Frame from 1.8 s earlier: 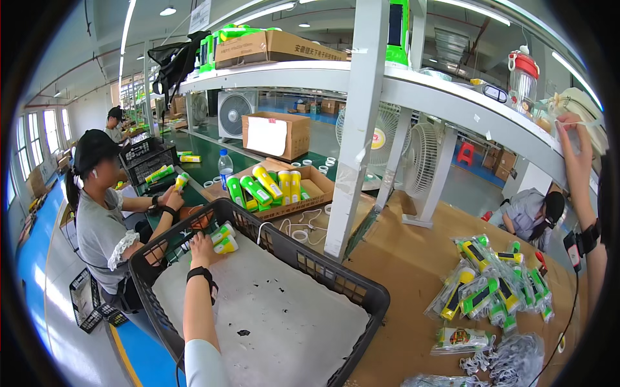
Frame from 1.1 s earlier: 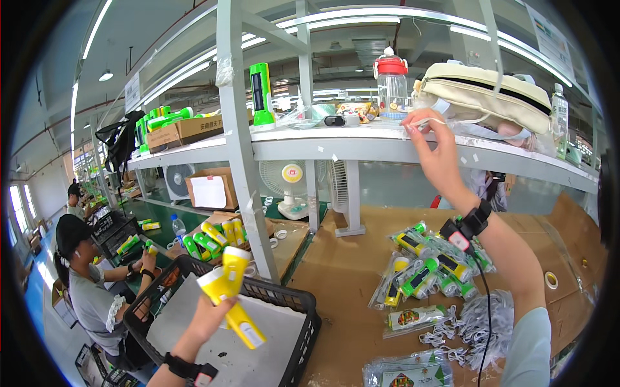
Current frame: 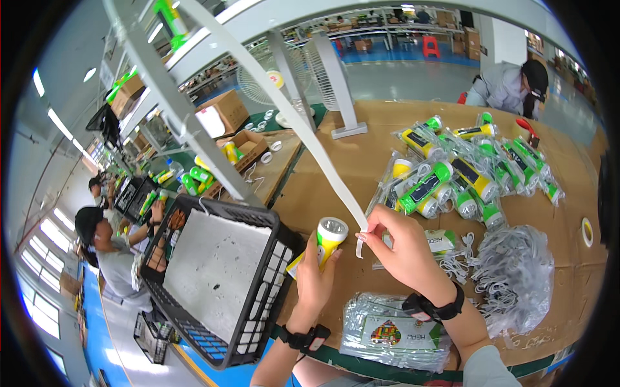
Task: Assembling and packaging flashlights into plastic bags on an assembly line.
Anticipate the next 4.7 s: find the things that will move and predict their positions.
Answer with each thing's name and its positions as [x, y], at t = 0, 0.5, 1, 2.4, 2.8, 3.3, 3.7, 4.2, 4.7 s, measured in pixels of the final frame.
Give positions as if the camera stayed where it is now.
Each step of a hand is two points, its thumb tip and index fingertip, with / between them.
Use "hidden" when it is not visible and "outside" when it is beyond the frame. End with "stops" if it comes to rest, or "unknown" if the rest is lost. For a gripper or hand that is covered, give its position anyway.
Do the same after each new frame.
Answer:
long white tape strip: [327, 166] [445, 248] [412, 251] [299, 155] [258, 193] [291, 286] [356, 295] [302, 156] [352, 291]
yellow and green flashlight: [328, 242] [354, 215] [352, 205] [361, 262] [368, 289] stops
yellow and green flashlight: [298, 263] [298, 263] [298, 263] [298, 263] [331, 241] [346, 244] [361, 241] [368, 253] [362, 226]
left hand: [337, 254]/[321, 236] [348, 208]/[337, 190] [374, 230]/[332, 187] [370, 268]/[365, 251] [329, 249]/[316, 244] [310, 240]/[306, 218] [324, 243]/[323, 225] [340, 238]/[333, 225] [367, 238]/[354, 239]
right hand: [366, 236]/[373, 232] [386, 226]/[405, 210] [375, 216]/[396, 206] [359, 227]/[373, 231] [356, 234]/[369, 237] [350, 244]/[348, 239] [354, 248]/[357, 245] [392, 216]/[401, 217] [360, 277]/[365, 273]

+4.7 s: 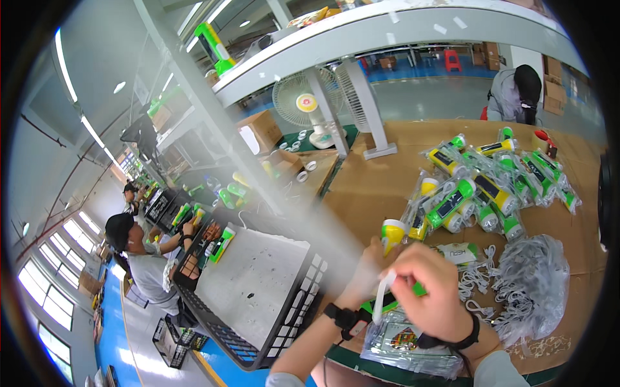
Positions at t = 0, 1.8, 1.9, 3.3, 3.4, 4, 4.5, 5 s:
long white tape strip: [382, 290] [427, 272] [420, 275] [313, 229] [308, 224] [356, 372] [304, 30] [340, 23]
yellow and green flashlight: [390, 238] [368, 271] stops
yellow and green flashlight: [222, 245] [216, 289] [223, 302] [348, 315] [347, 315] [354, 276] [354, 313] [344, 321]
left hand: [395, 251]/[383, 253] [201, 272]/[223, 259] [213, 276]/[240, 263] [324, 319]/[327, 288] [323, 318]/[330, 289] [359, 270]/[352, 267] [367, 301]/[354, 293] [352, 305]/[343, 299]
right hand: [388, 279]/[393, 274] [369, 276]/[379, 267] [370, 285]/[376, 273] [373, 270]/[385, 270] [375, 268]/[386, 267] [350, 336]/[341, 327] [336, 13]/[345, 1] [346, 26]/outside

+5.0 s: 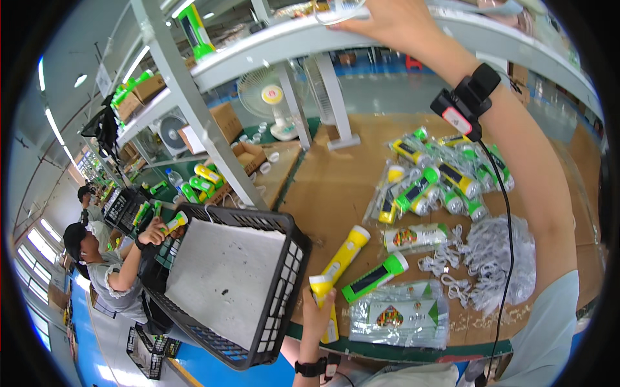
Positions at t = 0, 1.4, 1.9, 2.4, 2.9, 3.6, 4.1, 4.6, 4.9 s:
yellow and green flashlight: [375, 277] [375, 277] [375, 277] [375, 277] [375, 277] [366, 298] [406, 339] [410, 338] [417, 332]
clear printed plastic bag: [399, 317] [395, 317] [382, 331] [389, 331] [394, 323] [376, 347] [378, 339] [414, 341] [414, 333]
left hand: [331, 291]/[319, 287] [373, 345]/[373, 328] [407, 351]/[403, 341] [365, 353]/[367, 348] [375, 360]/[372, 353] [350, 386]/[347, 376] [371, 375]/[374, 366] [385, 358]/[390, 349] [378, 350]/[374, 331]
right hand: [344, 20]/outside [428, 321]/[422, 311] [428, 345]/[425, 339] [435, 331]/[424, 319] [397, 345]/[396, 341] [374, 302]/[366, 287] [408, 341]/[398, 320] [437, 321]/[437, 306] [466, 296]/[466, 287]

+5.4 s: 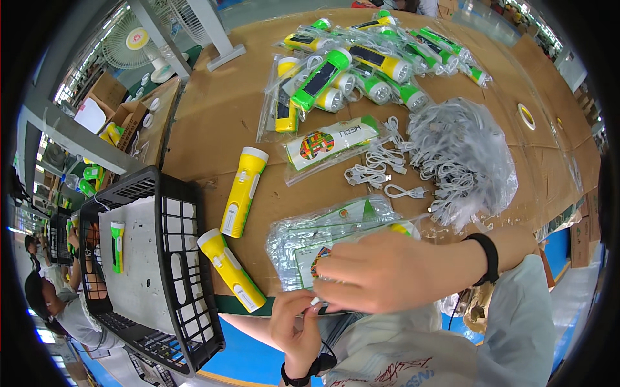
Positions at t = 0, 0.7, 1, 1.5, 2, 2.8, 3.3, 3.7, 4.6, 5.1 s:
yellow and green flashlight: [395, 232] [371, 222] [394, 66] [344, 31] stops
yellow and green flashlight: [244, 192] [244, 192] [244, 192] [244, 192] [244, 192] [244, 192] [244, 192] [244, 192] [317, 306] [356, 271]
clear printed plastic bag: [373, 253] [366, 218] [393, 68] [344, 34] stops
clear printed plastic bag: [312, 263] [312, 263] [312, 263] [343, 258] [344, 250] [359, 286] [326, 289] [314, 363] [314, 301] [353, 275]
left hand: [316, 303]/[310, 301] [288, 292]/[265, 269] [340, 308]/[337, 277] [349, 293]/[349, 275] [354, 270]/[355, 258] [306, 310]/[310, 298] [311, 330]/[310, 318] [283, 374]/[282, 368] [312, 340]/[309, 333] [338, 327]/[340, 320]
right hand: [348, 297]/[341, 286] [401, 163]/[403, 164] [457, 45]/[444, 49] [392, 281]/[388, 273] [381, 266]/[378, 257] [361, 316]/[353, 309] [340, 319]/[332, 312] [359, 304]/[340, 296] [349, 289]/[323, 280] [366, 276]/[351, 267]

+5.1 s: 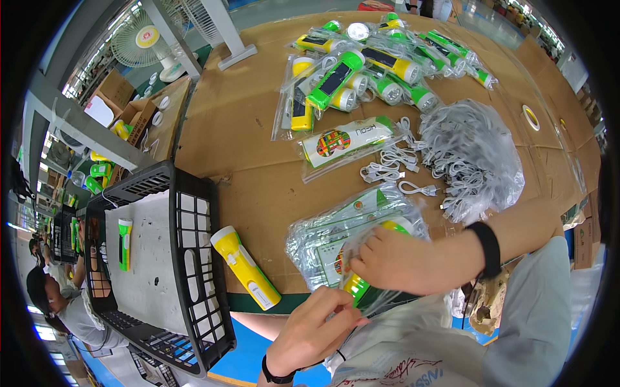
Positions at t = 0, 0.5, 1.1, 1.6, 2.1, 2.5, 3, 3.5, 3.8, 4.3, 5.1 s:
yellow and green flashlight: [373, 266] [352, 247] [368, 226] [323, 242] [400, 66] [396, 79] stops
yellow and green flashlight: [245, 268] [245, 268] [245, 268] [245, 268] [245, 268] [245, 268] [245, 268] [245, 268] [245, 268] [250, 267] [324, 258]
clear printed plastic bag: [373, 269] [352, 250] [363, 231] [308, 247] [400, 64] [399, 78] stops
clear printed plastic bag: [329, 253] [329, 253] [329, 253] [329, 253] [368, 248] [363, 249] [357, 254] [350, 264] [322, 310] [326, 337] [365, 327]
coiled white USB cable: [381, 172] [366, 162] hidden hidden hidden hidden hidden hidden hidden hidden hidden
left hand: [356, 322]/[360, 314] [306, 302]/[301, 299] [307, 302]/[305, 298] [233, 293]/[230, 297] [384, 279]/[380, 256] [374, 272]/[381, 257] [299, 296]/[301, 291] [319, 307]/[314, 298] [308, 325]/[305, 317] [310, 370]/[307, 369] [329, 336]/[327, 330]
right hand: [383, 272]/[368, 262] [380, 166]/[384, 159] [324, 302]/[314, 298] [386, 209]/[381, 201] [457, 63]/[453, 64] [404, 248]/[399, 236] [414, 228]/[413, 221] [349, 315]/[339, 312] [334, 308]/[324, 283] [268, 256]/[244, 262] [345, 297]/[299, 279]

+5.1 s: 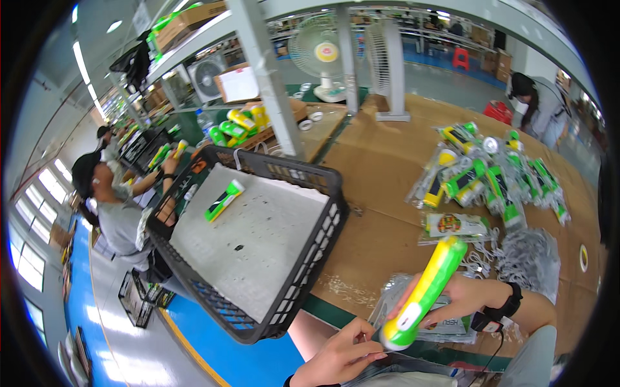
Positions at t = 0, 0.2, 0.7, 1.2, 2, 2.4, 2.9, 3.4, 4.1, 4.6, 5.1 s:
long white tape strip: hidden hidden hidden hidden hidden hidden [521, 45] [505, 61] [487, 214] [493, 275] [481, 247]
yellow and green flashlight: [424, 292] [425, 314] [434, 301] [426, 299] [395, 325] [454, 259] [501, 166] stops
yellow and green flashlight: [224, 200] [224, 200] [224, 200] [224, 200] [224, 200] [224, 200] [228, 199] [199, 194] [294, 270] [333, 304] [343, 322]
clear printed plastic bag: [407, 363] [403, 321] [434, 305] [430, 297] [390, 326] [447, 252] [502, 164] stops
coiled white USB cable: [476, 261] [476, 261] [472, 259] [453, 278] hidden hidden hidden hidden hidden hidden hidden
left hand: [379, 358]/[382, 352] [385, 361]/[391, 349] [392, 331]/[402, 323] [376, 321]/[379, 315] [342, 342]/[346, 342] [233, 219]/[230, 213] [234, 212]/[219, 195] [191, 189]/[201, 186] [288, 286]/[298, 246] [397, 383]/[304, 284] [330, 361]/[300, 282]
right hand: [420, 326]/[399, 300] [430, 312]/[418, 298] [476, 277]/[477, 267] [480, 278]/[483, 273] [430, 310]/[432, 305] [492, 216]/[491, 214] [533, 188]/[541, 170] outside [382, 290]/[399, 267] [375, 355]/[410, 346] [389, 326]/[395, 326]

